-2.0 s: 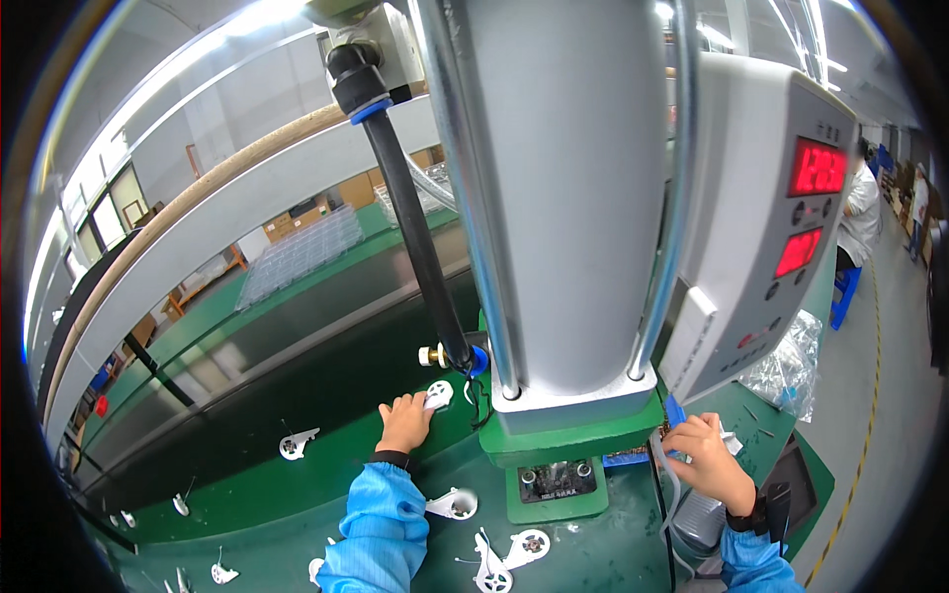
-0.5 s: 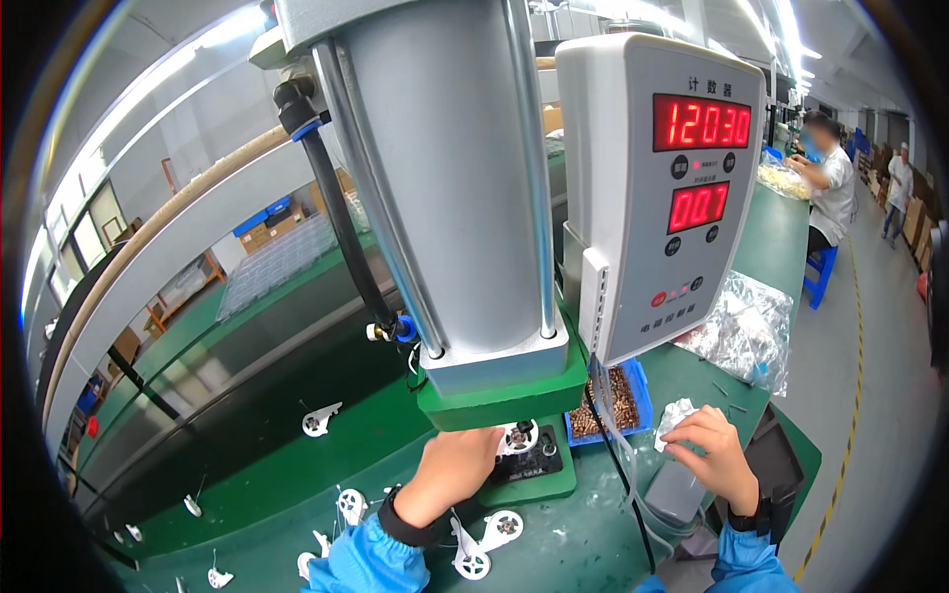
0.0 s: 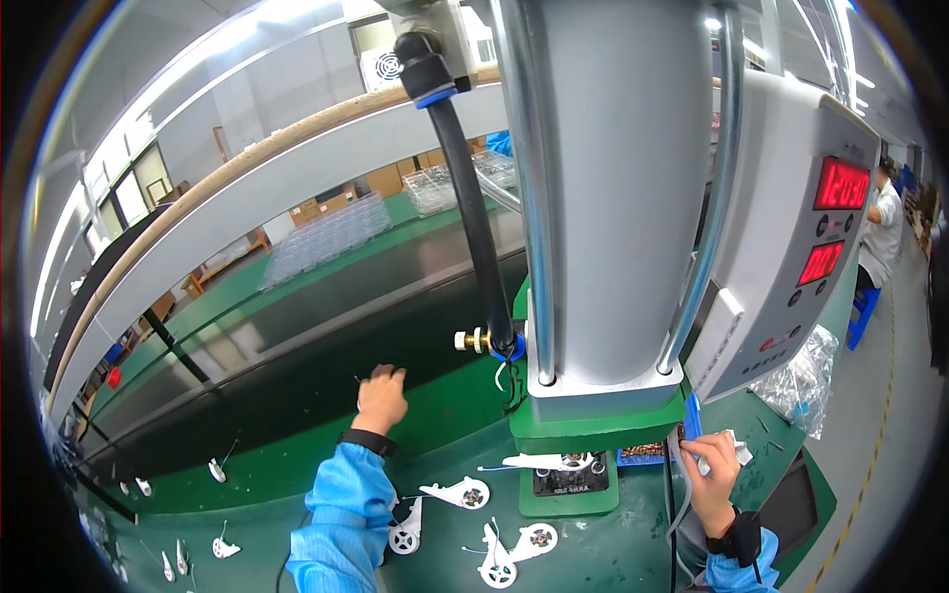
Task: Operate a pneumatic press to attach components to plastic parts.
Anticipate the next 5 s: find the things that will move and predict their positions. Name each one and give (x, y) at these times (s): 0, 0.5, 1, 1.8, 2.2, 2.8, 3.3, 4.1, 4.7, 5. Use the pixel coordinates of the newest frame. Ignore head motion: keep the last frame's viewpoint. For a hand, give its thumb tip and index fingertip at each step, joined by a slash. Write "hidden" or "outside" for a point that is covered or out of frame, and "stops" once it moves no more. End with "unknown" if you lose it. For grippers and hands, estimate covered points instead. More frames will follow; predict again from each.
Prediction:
white plastic gear arm: (560, 461) (560, 461) (560, 461) (560, 461) (560, 461) (555, 456) (556, 451) (455, 388) hidden hidden
white plastic gear arm: (386, 421) (398, 430) (471, 422) (504, 436) (512, 397) hidden hidden (567, 453) stops
left hand: (399, 392)/(403, 375) (392, 423)/(383, 424) (478, 401)/(481, 400) (531, 419)/(524, 422) (510, 420)/(507, 390) (538, 439)/(541, 433) (525, 435)/(535, 430) (528, 466)/(550, 462) (538, 460)/(554, 464) (548, 460)/(551, 453)
right hand: (683, 453)/(686, 445) (701, 436)/(700, 427) (626, 471)/(624, 456) (587, 456)/(583, 446) (703, 430)/(706, 412) (637, 463)/(647, 450) (641, 470)/(648, 459) (652, 469)/(649, 461) (655, 464)/(652, 458) (665, 459)/(665, 448)

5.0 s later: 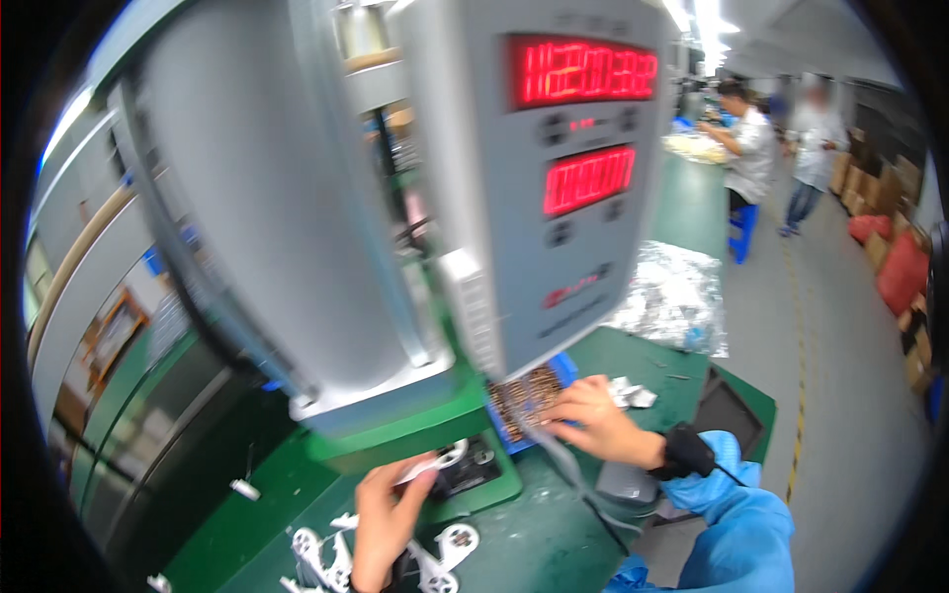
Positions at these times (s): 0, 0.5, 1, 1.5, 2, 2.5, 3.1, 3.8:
white plastic gear arm: (437, 461) (425, 454) (420, 458) (415, 457) (438, 452) (425, 464) (425, 464) (410, 457)
left hand: (424, 471)/(427, 462) (420, 480)/(419, 476) (382, 475)/(381, 470) (382, 464)/(382, 457) (402, 472)/(395, 459) (291, 471)/(280, 452) (404, 389)/(400, 364) (381, 467)/(390, 450)
right hand: (553, 431)/(548, 421) (555, 429)/(551, 420) (542, 435)/(543, 425) (546, 419)/(540, 406) (564, 415)/(555, 402) (447, 451)/(449, 432) (476, 449)/(454, 433) (571, 405)/(563, 392)

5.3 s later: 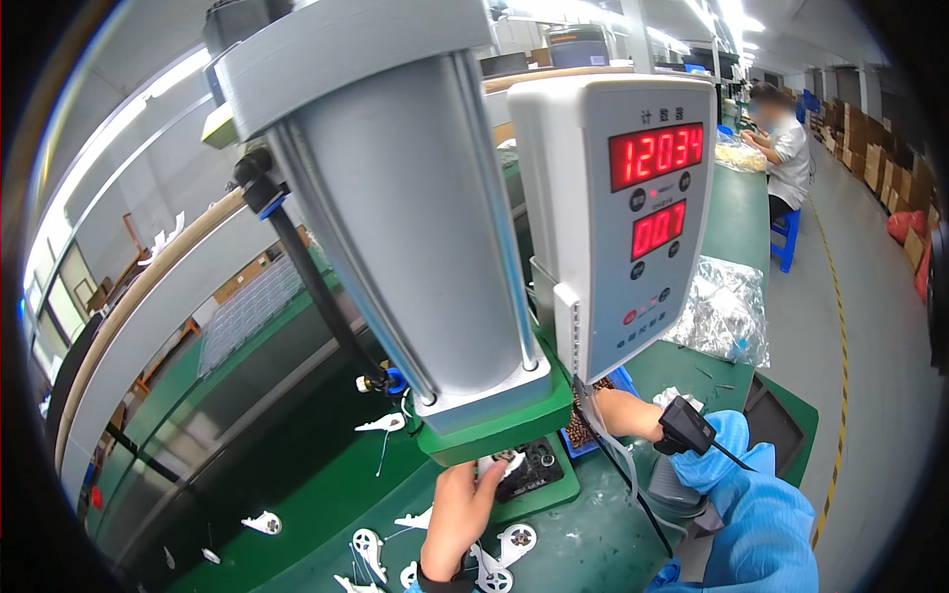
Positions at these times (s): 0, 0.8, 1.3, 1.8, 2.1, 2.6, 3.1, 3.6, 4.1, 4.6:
white plastic gear arm: (504, 463) (511, 465) (501, 451) (469, 458) hidden hidden hidden (484, 480) stops
white plastic gear arm: (262, 522) (262, 522) (262, 522) (262, 522) (262, 522) (262, 522) (262, 522) (262, 522) (350, 459) (382, 494)
left hand: (501, 466)/(488, 453) (528, 455)/(517, 417) (524, 438)/(509, 407) (504, 459)/(489, 428) (518, 466)/(506, 465) (515, 465)/(503, 466) (509, 467)/(498, 460) (416, 463)/(396, 433) (358, 463)/(343, 457) (384, 498)/(377, 483)
right hand: (591, 430)/(592, 419) (588, 429)/(575, 411) (602, 424)/(587, 413) (586, 432)/(576, 422) (596, 429)/(587, 410) (586, 422)/(582, 416) (583, 438)/(576, 423) (579, 428)/(562, 420) (553, 380)/(544, 369) (626, 399)/(624, 394)

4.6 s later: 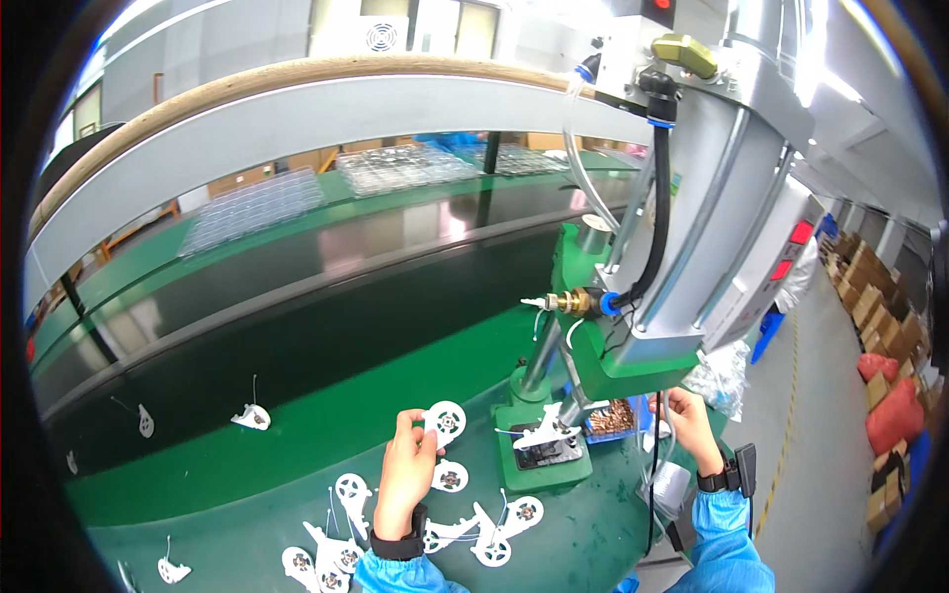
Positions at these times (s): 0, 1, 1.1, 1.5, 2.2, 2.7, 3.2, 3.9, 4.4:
white plastic gear arm: (546, 431) (546, 431) (546, 431) (546, 431) (550, 434) (552, 430) (439, 338) (425, 339) hidden
white plastic gear arm: (442, 424) (479, 421) (476, 422) (482, 421) (503, 420) (496, 419) (516, 429) (548, 444) (560, 440)
left hand: (434, 429)/(427, 414) (520, 439)/(516, 438) (518, 441)/(514, 439) (518, 441)/(515, 439) (521, 445)/(520, 443) (512, 438)/(506, 442) (437, 365)/(440, 360) (528, 440)/(520, 441) (532, 443)/(520, 437)
right hand: (653, 406)/(651, 401) (555, 430)/(556, 422) (553, 428)/(553, 420) (589, 433)/(581, 408) (608, 433)/(603, 416) (584, 443)/(588, 437) (584, 446)/(580, 441) (601, 453)/(592, 447) (600, 450)/(593, 439)

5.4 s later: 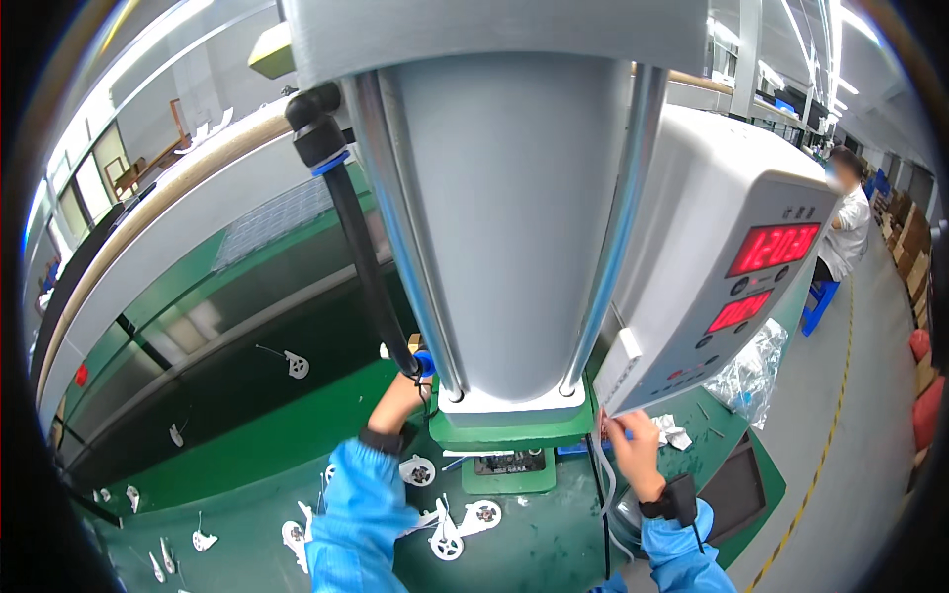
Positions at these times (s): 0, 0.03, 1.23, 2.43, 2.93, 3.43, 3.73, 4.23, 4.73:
white plastic gear arm: (480, 452) (480, 452) (480, 452) (476, 455) (340, 383) stops
white plastic gear arm: hidden hidden (445, 436) (452, 426) (299, 389) (491, 452) (496, 457) hidden hidden
white plastic gear arm: (295, 365) (295, 365) (295, 365) (295, 365) (295, 365) (295, 365) (295, 365) (295, 365) (406, 318)
left hand: (436, 364)/(435, 358) (429, 383)/(429, 377) (470, 438)/(466, 432) (466, 438)/(464, 435) (300, 398)/(300, 402) (476, 439)/(474, 439) (482, 444)/(478, 441) (439, 335)/(442, 331) (430, 323)/(428, 311)
right hand: (606, 424)/(608, 412) (613, 419)/(616, 407) (521, 440)/(514, 413) (599, 444)/(582, 436) (584, 444)/(577, 432) (578, 448)/(578, 444) (582, 452)/(575, 449) (606, 434)/(608, 427) (603, 439)/(605, 429)

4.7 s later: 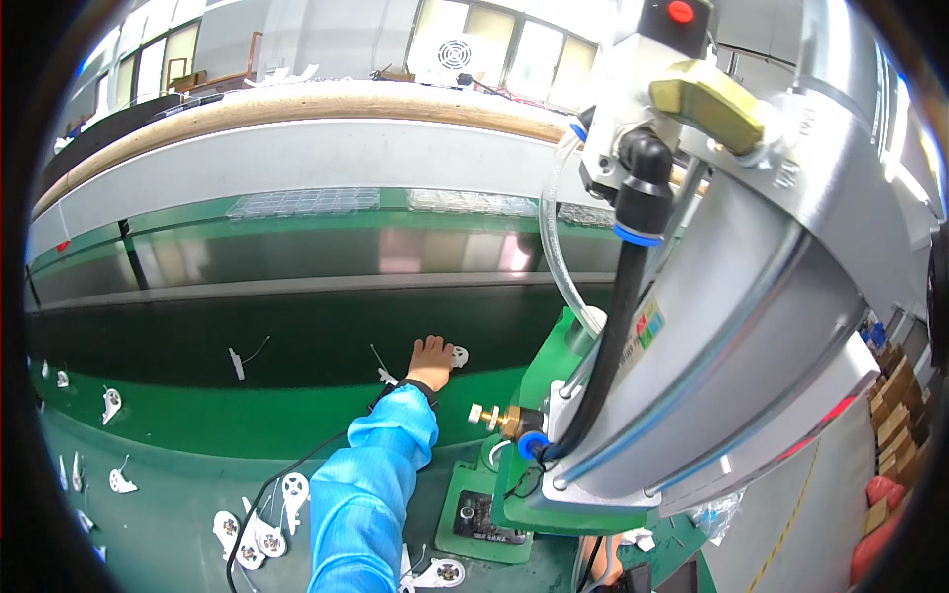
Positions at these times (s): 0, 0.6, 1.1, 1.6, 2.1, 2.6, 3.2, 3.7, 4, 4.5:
white plastic gear arm: hidden (512, 508) (512, 508) (512, 508) (494, 507) (489, 511) (407, 413) (441, 422) stops
white plastic gear arm: (457, 356) (488, 383) (449, 472) (463, 476) (476, 479) (472, 478) (489, 504) (503, 524) stops
left hand: (449, 365)/(451, 353) (471, 383)/(491, 373) (436, 459)/(436, 450) (497, 461)/(504, 446) (472, 475)/(462, 477) (467, 475)/(457, 479) (394, 402)/(389, 395) (489, 495)/(491, 488) (480, 428)/(491, 426) (398, 366)/(398, 361)
right hand: (577, 525)/(582, 516) (595, 526)/(596, 519) (527, 506)/(527, 492) (528, 522)/(528, 502) (600, 507)/(600, 497) (559, 529)/(559, 519) (545, 532)/(548, 526) (558, 525)/(563, 513) (583, 515)/(590, 506) (622, 510)/(627, 503)

